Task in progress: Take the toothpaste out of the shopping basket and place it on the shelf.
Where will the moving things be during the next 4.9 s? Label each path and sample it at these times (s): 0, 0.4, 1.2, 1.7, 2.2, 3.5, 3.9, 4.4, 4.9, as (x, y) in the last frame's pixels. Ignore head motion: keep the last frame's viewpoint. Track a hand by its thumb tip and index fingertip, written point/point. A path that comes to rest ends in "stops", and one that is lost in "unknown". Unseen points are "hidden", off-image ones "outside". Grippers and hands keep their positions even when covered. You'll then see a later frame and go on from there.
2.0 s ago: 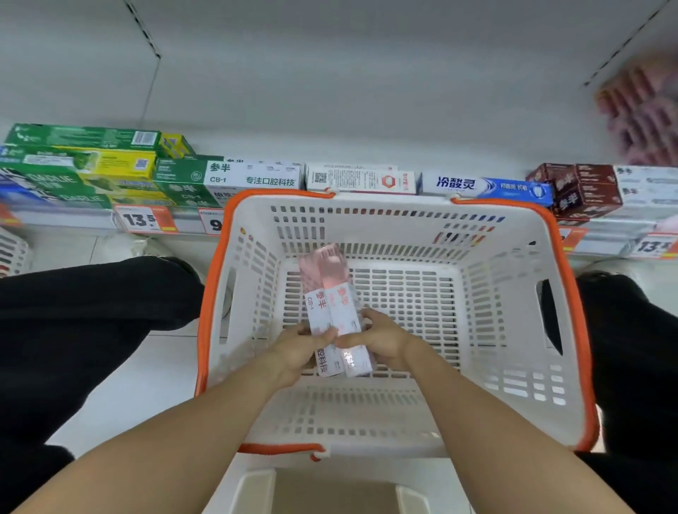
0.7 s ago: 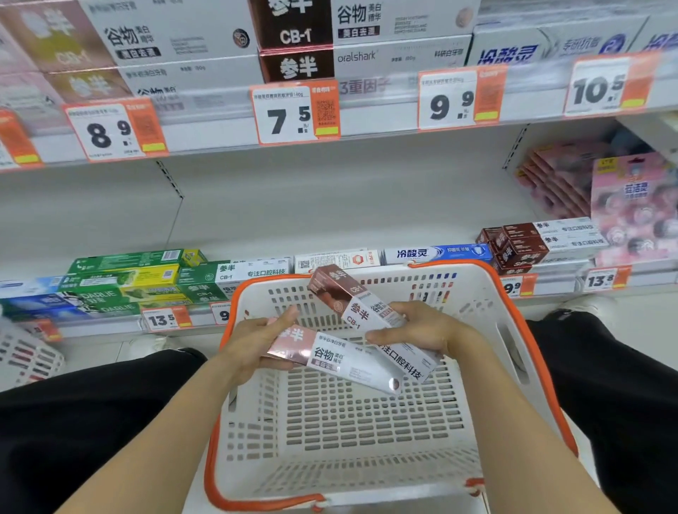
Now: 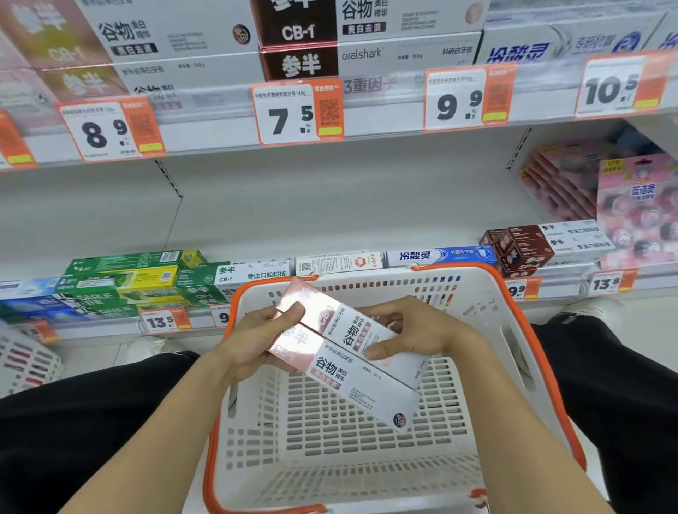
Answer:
rose-brown and white toothpaste box: (345, 376) (349, 378) (343, 387) (345, 383) (286, 322) outside (125, 16) outside outside
rose-brown and white toothpaste box: (355, 334) (369, 326) (361, 342) (359, 336) (336, 285) outside outside outside (134, 25)
left hand: (309, 314)/(307, 323) (321, 311)/(320, 320) (314, 313)/(311, 320) (315, 308)/(312, 310) (288, 214)/(274, 231) (86, 69)/outside (79, 67)/outside (102, 101)/outside (104, 100)/outside
right hand: (367, 356)/(352, 313) (378, 350)/(384, 322) (349, 301)/(340, 335) (340, 329)/(349, 318) (313, 338)/(309, 264) outside (128, 11)/outside (121, 41)/outside (139, 62)/outside

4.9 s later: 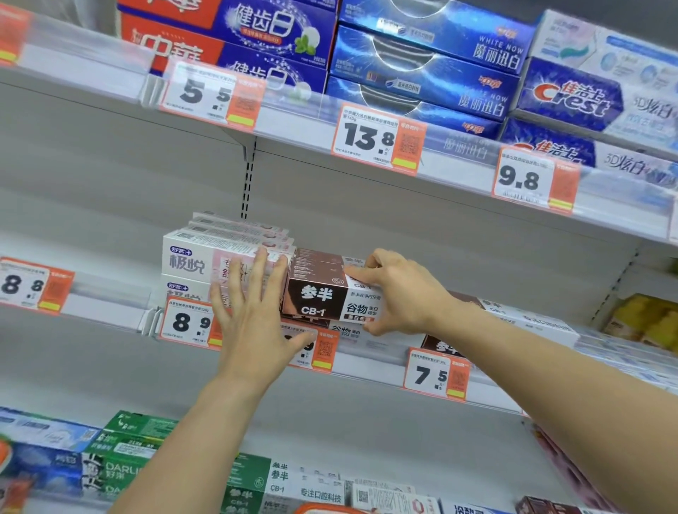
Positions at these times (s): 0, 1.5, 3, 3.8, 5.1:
left hand: (319, 332)/(279, 257) (277, 304)/(282, 233) (279, 301)/(287, 234) (286, 304)/(288, 228) (207, 230)/(222, 234)
right hand: (359, 322)/(342, 267) (346, 318)/(345, 252) (281, 235)/(277, 229) (275, 236)/(280, 231) (264, 253)/(275, 233)

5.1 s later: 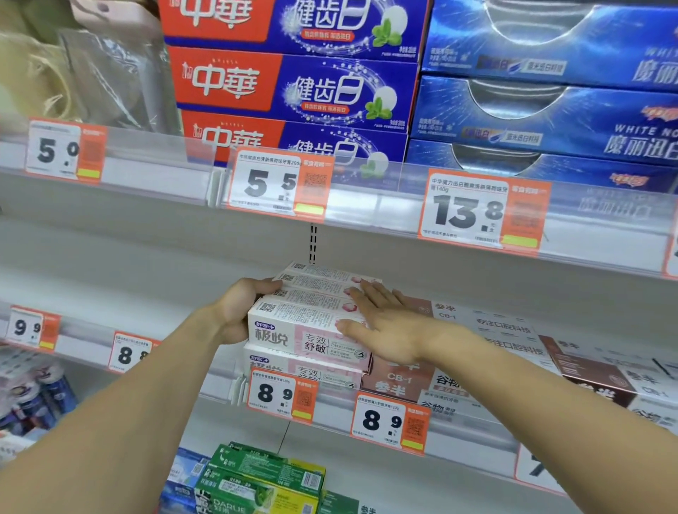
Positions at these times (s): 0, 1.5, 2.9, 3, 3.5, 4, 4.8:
left hand: (281, 289)/(296, 288) (276, 290)/(296, 299) (286, 354)/(265, 325) (284, 354)/(263, 324) (278, 351)/(253, 295) (278, 352)/(260, 303) (321, 339)/(304, 285)
right hand: (341, 321)/(349, 287) (355, 322)/(371, 290) (314, 281)/(325, 269) (314, 286)/(324, 271) (307, 283)/(322, 268) (353, 378)/(306, 292) (434, 399)/(419, 307)

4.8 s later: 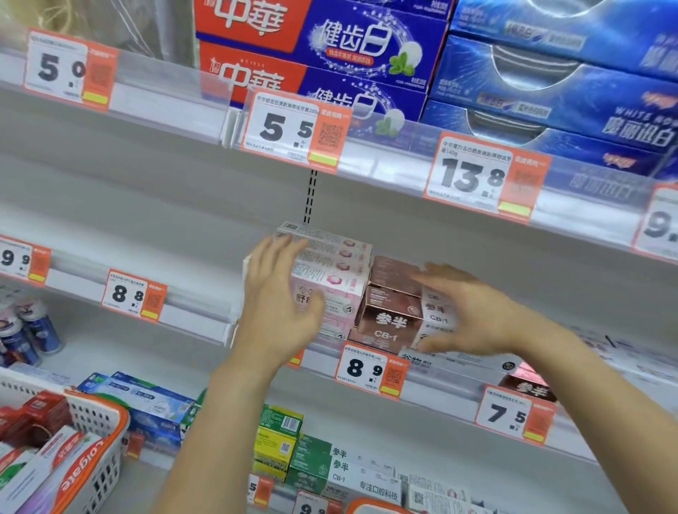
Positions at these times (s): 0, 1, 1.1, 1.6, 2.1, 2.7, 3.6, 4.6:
rose-brown and white toothpaste box: (434, 326) (424, 323) (424, 323) (417, 312) stops
left hand: (320, 288)/(306, 238) (355, 329)/(363, 270) (356, 328)/(363, 272) (460, 346)/(451, 288) (527, 378)/(527, 318) (515, 380)/(517, 319) (667, 436)/(654, 360) (675, 423)/(659, 355)
right hand: (416, 350)/(410, 271) (428, 354)/(442, 283) (429, 354)/(442, 283) (572, 393)/(570, 323) (582, 394)/(576, 330) (641, 420)/(649, 352) (665, 364)/(645, 337) outside

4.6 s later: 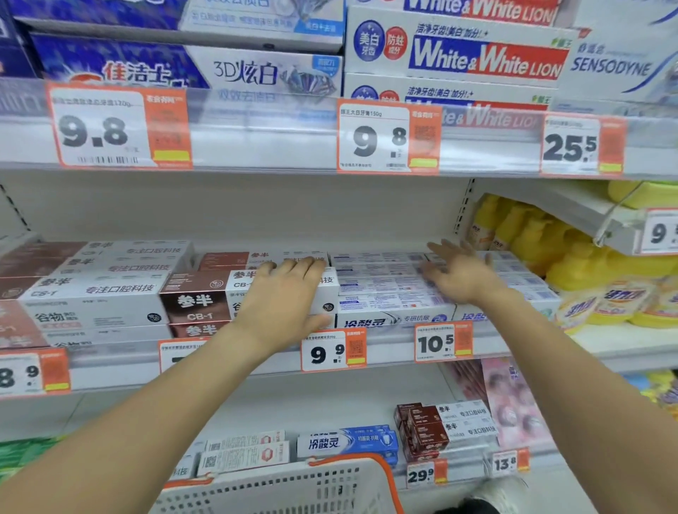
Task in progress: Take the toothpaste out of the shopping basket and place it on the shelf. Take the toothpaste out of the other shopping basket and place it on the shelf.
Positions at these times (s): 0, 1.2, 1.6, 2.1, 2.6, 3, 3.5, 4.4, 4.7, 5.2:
left hand: (333, 312)/(322, 255) (441, 321)/(407, 263) (439, 320)/(411, 267) (332, 428)/(324, 402) outside outside outside outside outside outside
right hand: (421, 262)/(429, 244) (463, 275)/(464, 258) (457, 272)/(458, 267) (388, 410)/(392, 383) outside outside outside outside outside outside

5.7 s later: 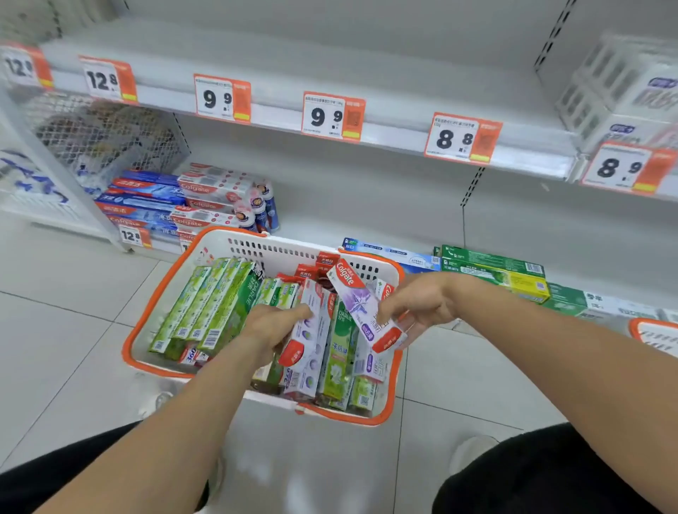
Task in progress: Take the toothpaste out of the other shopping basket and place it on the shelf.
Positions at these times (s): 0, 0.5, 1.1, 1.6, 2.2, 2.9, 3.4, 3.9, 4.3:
purple and white Colgate toothpaste box: (364, 305) (346, 278) (360, 229) (343, 231) (394, 93) (472, 112) (504, 115) stops
purple and white Colgate toothpaste box: (303, 326) (308, 304) (310, 262) (346, 294) (350, 152) (337, 100) (412, 24) (501, 88) (508, 92)
left hand: (313, 321)/(301, 325) (328, 297)/(335, 299) (316, 235)/(313, 231) (313, 229)/(322, 235) (300, 114)/(312, 123) (295, 75)/(294, 82) (378, 8)/(364, 17) (452, 92)/(452, 84) (473, 94)/(472, 82)
right hand: (380, 327)/(370, 318) (319, 278)/(321, 290) (317, 254)/(322, 253) (352, 281)/(332, 257) (417, 105)/(419, 100) (504, 104)/(499, 86) (492, 133)/(507, 100) (500, 138)/(516, 96) (506, 118)/(537, 86)

